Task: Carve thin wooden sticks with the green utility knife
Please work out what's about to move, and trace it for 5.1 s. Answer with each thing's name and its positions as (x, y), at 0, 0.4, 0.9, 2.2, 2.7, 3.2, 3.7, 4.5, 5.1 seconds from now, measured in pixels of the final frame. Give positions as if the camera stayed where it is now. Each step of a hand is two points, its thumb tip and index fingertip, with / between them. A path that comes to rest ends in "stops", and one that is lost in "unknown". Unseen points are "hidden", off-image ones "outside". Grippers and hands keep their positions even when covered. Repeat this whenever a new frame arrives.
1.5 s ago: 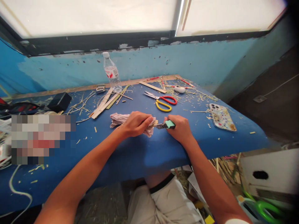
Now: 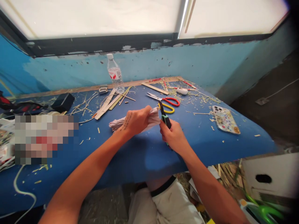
crumpled pale pink paper: (133, 121) (133, 121) (130, 123) (135, 129) (133, 129) (128, 127) stops
left hand: (150, 115)/(148, 116) (148, 116)/(149, 115) (149, 114)/(147, 115) (154, 117)/(147, 124) (150, 119)/(147, 122) (159, 125)/(147, 122) (158, 122)/(144, 121) (160, 122)/(144, 124) (161, 120)/(146, 123)
right hand: (159, 120)/(164, 129) (159, 120)/(163, 129) (158, 120)/(160, 124) (166, 116)/(168, 121) (166, 117)/(166, 119) stops

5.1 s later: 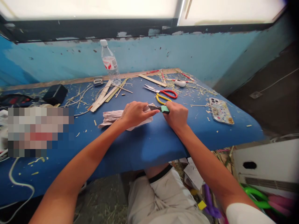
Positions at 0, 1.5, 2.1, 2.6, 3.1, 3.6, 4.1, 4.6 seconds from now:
left hand: (158, 111)/(143, 115) (159, 112)/(145, 115) (158, 109)/(144, 115) (159, 115)/(141, 115) (159, 118)/(142, 117) (158, 115)/(144, 117) (158, 112)/(143, 115) (159, 117)/(145, 114)
right hand: (165, 109)/(165, 109) (164, 110)/(164, 108) (166, 107)/(165, 107) (161, 109)/(162, 112) (159, 111)/(160, 114) (160, 110)/(160, 111) (160, 108)/(161, 112) (163, 105)/(164, 109)

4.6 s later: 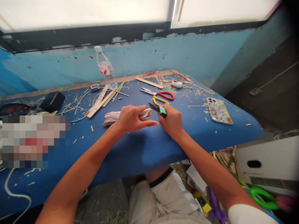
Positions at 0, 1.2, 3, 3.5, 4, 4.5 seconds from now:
green and black utility knife: (162, 110) (159, 106) (185, 107) (182, 107) (141, 89) (143, 89)
crumpled pale pink paper: (122, 117) (112, 116) (119, 102) (123, 103) (123, 105) (121, 102)
flat wooden stick: hidden hidden (115, 117) (121, 114) (129, 106) (127, 112)
left hand: (155, 121)/(141, 118) (139, 109)/(137, 106) (117, 95)/(119, 95) (127, 94)/(129, 98) (128, 90)/(132, 95) (125, 92)/(129, 97)
right hand: (159, 108)/(160, 112) (159, 108)/(160, 108) (177, 108)/(179, 103) (175, 106)/(176, 103) (133, 91)/(136, 90) (136, 91)/(138, 91)

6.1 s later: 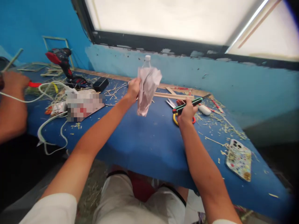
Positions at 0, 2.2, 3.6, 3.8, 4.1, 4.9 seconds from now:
green and black utility knife: (191, 104) hidden (170, 123) (170, 123) (173, 117) (171, 105)
flat wooden stick: (172, 96) hidden (162, 111) (162, 111) (162, 111) (166, 106)
right hand: (189, 96)/(190, 100) (149, 95)/(155, 78) (153, 145)/(157, 132) (160, 136)/(163, 126) (175, 126)/(176, 123) (163, 110)/(167, 109)

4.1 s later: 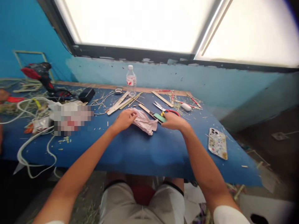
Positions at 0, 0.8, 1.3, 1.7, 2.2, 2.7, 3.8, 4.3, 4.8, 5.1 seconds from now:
green and black utility knife: (160, 118) (157, 108) (159, 103) (154, 107) (155, 106) (158, 103) (171, 97) (177, 96) (160, 101) (159, 104)
crumpled pale pink paper: (143, 121) (143, 123) (141, 121) (147, 123) (148, 118) (150, 118) (144, 126) (144, 127) (139, 117) (137, 117)
flat wooden stick: (149, 113) (153, 109) (152, 99) (147, 107) (151, 100) (156, 97) (160, 105) (162, 104) (146, 93) (146, 95)
left hand: (138, 116)/(137, 117) (144, 112)/(143, 114) (138, 106)/(132, 106) (136, 111)/(137, 102) (140, 98)/(149, 100) (151, 108)/(153, 105) (154, 118)/(158, 113) (156, 116)/(156, 117) (144, 100)/(144, 105) (143, 101)/(141, 107)
right hand: (163, 126)/(163, 123) (151, 112)/(154, 111) (151, 106)/(156, 105) (147, 111)/(152, 108) (147, 109)/(151, 105) (150, 108)/(154, 105) (163, 99)/(166, 105) (169, 95)/(170, 102) (158, 103)/(160, 102) (154, 107)/(160, 107)

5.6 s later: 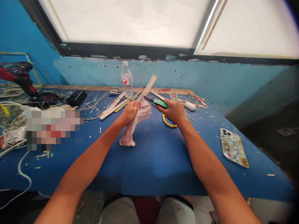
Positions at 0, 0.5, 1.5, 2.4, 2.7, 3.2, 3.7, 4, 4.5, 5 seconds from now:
green and black utility knife: (161, 103) (172, 96) (160, 104) (166, 103) (173, 101) (166, 103) (167, 103) (168, 101) (172, 101) (169, 102)
crumpled pale pink paper: (136, 121) (136, 120) (136, 123) (136, 125) stops
flat wooden stick: (143, 96) (142, 95) (144, 99) (147, 100) stops
left hand: (141, 102)/(140, 108) (140, 102)/(139, 108) (142, 104)/(140, 110) (144, 106)/(142, 112) stops
right hand: (157, 105)/(165, 105) (168, 98)/(171, 96) (164, 106)/(165, 105) (167, 106)/(168, 105) (172, 104)/(174, 104) (169, 106)/(170, 105) stops

